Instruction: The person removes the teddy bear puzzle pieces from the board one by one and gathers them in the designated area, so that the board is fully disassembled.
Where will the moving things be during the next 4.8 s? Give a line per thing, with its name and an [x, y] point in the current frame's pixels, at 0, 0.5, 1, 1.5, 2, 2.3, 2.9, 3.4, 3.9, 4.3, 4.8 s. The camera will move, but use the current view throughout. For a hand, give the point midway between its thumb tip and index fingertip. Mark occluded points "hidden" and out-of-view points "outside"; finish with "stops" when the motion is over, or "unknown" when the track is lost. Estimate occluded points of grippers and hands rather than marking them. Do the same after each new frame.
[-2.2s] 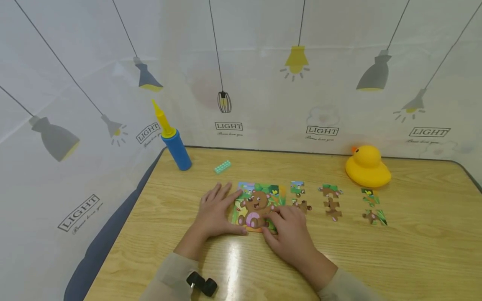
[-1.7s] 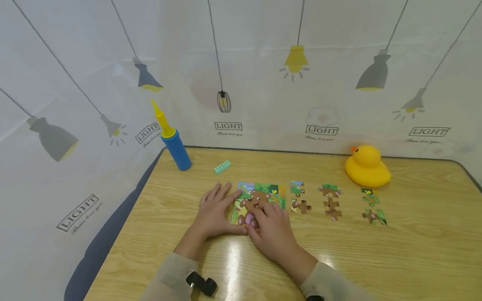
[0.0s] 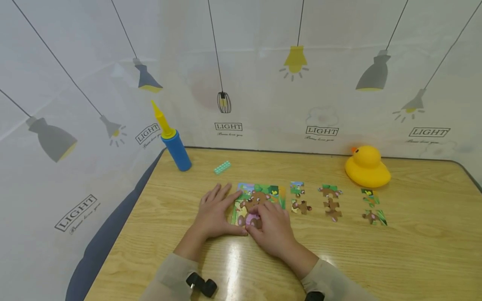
yellow puzzle piece with bear foot: [242, 221] [243, 220] [244, 220] [246, 219] [247, 219] [248, 220] [265, 222] [290, 230] [301, 237] stops
right hand: [248, 216] [249, 215] [250, 216] [252, 215] [254, 214] [256, 215] [273, 218] [295, 226] [306, 233] stops

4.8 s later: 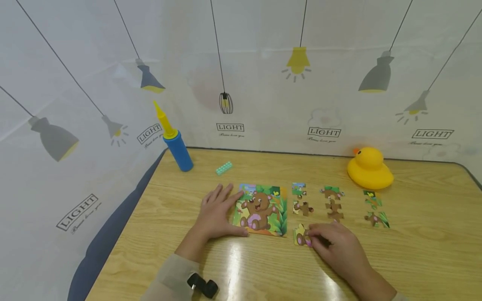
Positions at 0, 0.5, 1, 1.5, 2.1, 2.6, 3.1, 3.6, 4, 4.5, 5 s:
right hand: [307, 233] [307, 233] [302, 236] [297, 229] [264, 221] [259, 218] stops

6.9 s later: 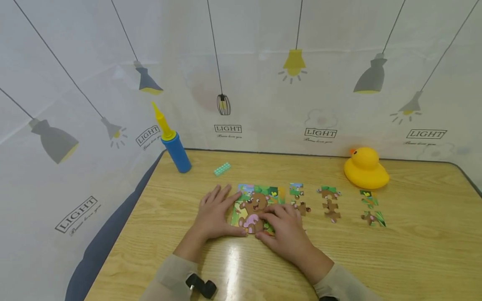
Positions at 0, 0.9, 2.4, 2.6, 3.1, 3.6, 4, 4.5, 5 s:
brown and pink bear belly puzzle piece: [255, 225] [263, 221] [306, 227] [306, 227] [323, 236] [334, 240] stops
right hand: [257, 222] [264, 218] [306, 226] [307, 226] [322, 233] [333, 236] [332, 234] [331, 234] [311, 235]

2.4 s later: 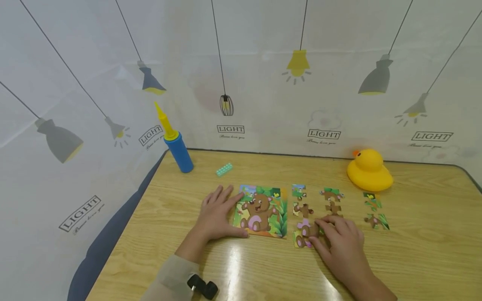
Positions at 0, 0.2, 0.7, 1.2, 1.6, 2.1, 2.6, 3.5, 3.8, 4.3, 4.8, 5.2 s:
brown and pink bear belly puzzle piece: [309, 229] [308, 229] [326, 239] [337, 242] stops
right hand: [309, 228] [309, 228] [325, 235] [335, 239] [335, 237] [334, 236] [313, 237] [285, 227] [273, 222] stops

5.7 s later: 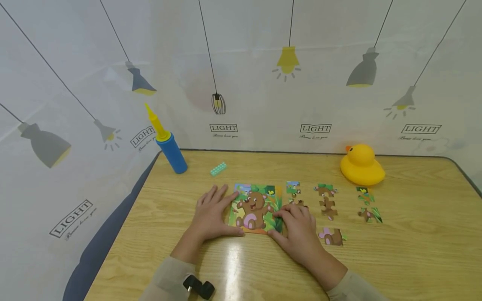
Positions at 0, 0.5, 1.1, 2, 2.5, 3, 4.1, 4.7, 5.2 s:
green leafy corner puzzle piece: [272, 222] [272, 222] [271, 223] [272, 227] [285, 234] [306, 238] [354, 241] [379, 244] hidden
right hand: [269, 220] [270, 221] [270, 222] [274, 227] [287, 232] [307, 237] [351, 241] [373, 244] unknown

